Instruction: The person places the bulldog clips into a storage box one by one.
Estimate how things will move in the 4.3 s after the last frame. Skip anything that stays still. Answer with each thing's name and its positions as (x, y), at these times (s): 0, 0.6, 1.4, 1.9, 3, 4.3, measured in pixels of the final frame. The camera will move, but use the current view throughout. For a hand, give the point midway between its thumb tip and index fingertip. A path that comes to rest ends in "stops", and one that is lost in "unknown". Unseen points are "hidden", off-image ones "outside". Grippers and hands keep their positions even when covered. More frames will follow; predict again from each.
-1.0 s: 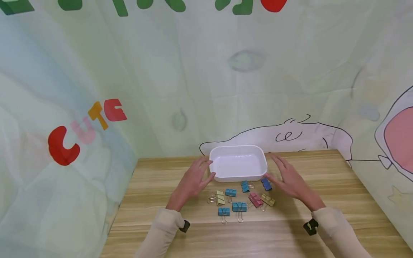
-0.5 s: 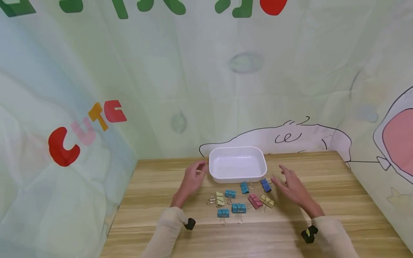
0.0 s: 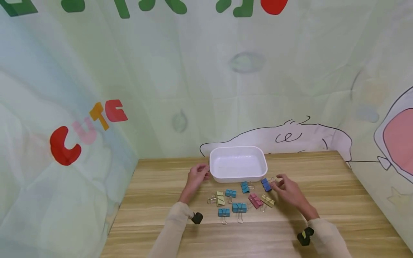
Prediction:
dark blue binder clip: (266, 185) (265, 184) (265, 186) (272, 185) (250, 159) (244, 173)
right hand: (264, 179) (261, 185) (261, 185) (268, 183) (246, 157) (257, 185)

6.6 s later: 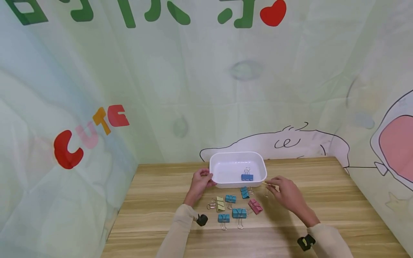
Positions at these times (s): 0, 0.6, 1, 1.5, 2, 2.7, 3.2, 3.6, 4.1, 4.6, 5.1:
yellow binder clip: (267, 183) (243, 173) (234, 167) (232, 163) (236, 172) stops
pink binder clip: (255, 206) (255, 206) (255, 206) (255, 206) (255, 206) (255, 206) (255, 206) (255, 206) (255, 205) (256, 205) (257, 197)
right hand: (256, 184) (236, 173) (228, 167) (226, 162) (228, 162) (239, 176) (243, 194) (244, 204) (245, 205) (249, 204) (251, 197)

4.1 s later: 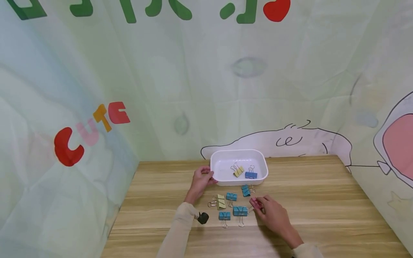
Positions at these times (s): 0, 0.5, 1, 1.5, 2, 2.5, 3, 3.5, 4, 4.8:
pink binder clip: (256, 204) (257, 203) (259, 195) (253, 180) (242, 165) (233, 162) (230, 166) (231, 175) stops
right hand: (246, 203) (249, 202) (252, 196) (245, 181) (235, 166) (226, 161) (222, 158) (228, 161) (238, 175) (240, 190)

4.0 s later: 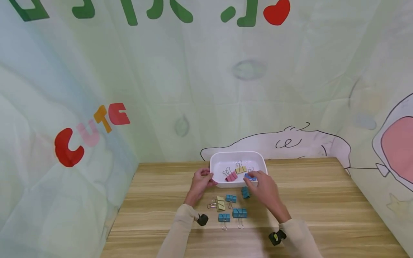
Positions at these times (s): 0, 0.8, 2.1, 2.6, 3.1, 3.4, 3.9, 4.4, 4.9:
small teal binder clip: (245, 192) (245, 192) (248, 196) (248, 188) (244, 177) (242, 170) (240, 166) (243, 179) (243, 179)
right hand: (237, 176) (239, 191) (242, 194) (242, 186) (239, 175) (237, 167) (235, 163) (235, 162) (234, 178)

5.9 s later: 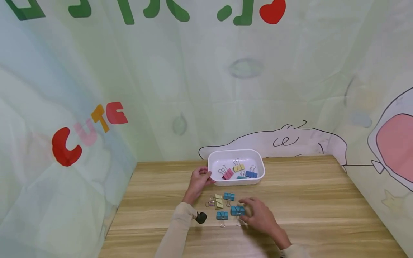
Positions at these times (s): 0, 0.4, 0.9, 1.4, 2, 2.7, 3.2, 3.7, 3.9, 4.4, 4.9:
large teal binder clip: (237, 211) (238, 210) (238, 211) (239, 210) (245, 200) (238, 173) (234, 167) (230, 174) (234, 175) stops
right hand: (231, 208) (229, 210) (230, 210) (232, 210) (237, 200) (231, 173) (226, 166) (224, 160) (225, 161) (223, 176) (225, 193)

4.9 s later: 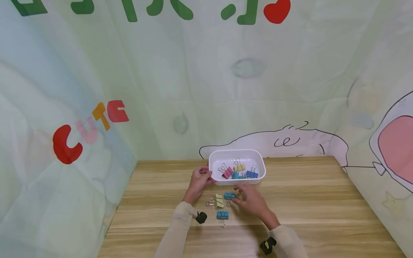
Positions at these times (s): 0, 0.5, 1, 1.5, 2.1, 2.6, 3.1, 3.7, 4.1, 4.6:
small teal binder clip: (229, 196) (229, 196) (230, 196) (232, 193) (231, 181) (227, 173) (223, 168) (226, 177) stops
right hand: (225, 193) (222, 196) (223, 196) (224, 194) (224, 182) (220, 172) (218, 167) (218, 164) (218, 170) (220, 194)

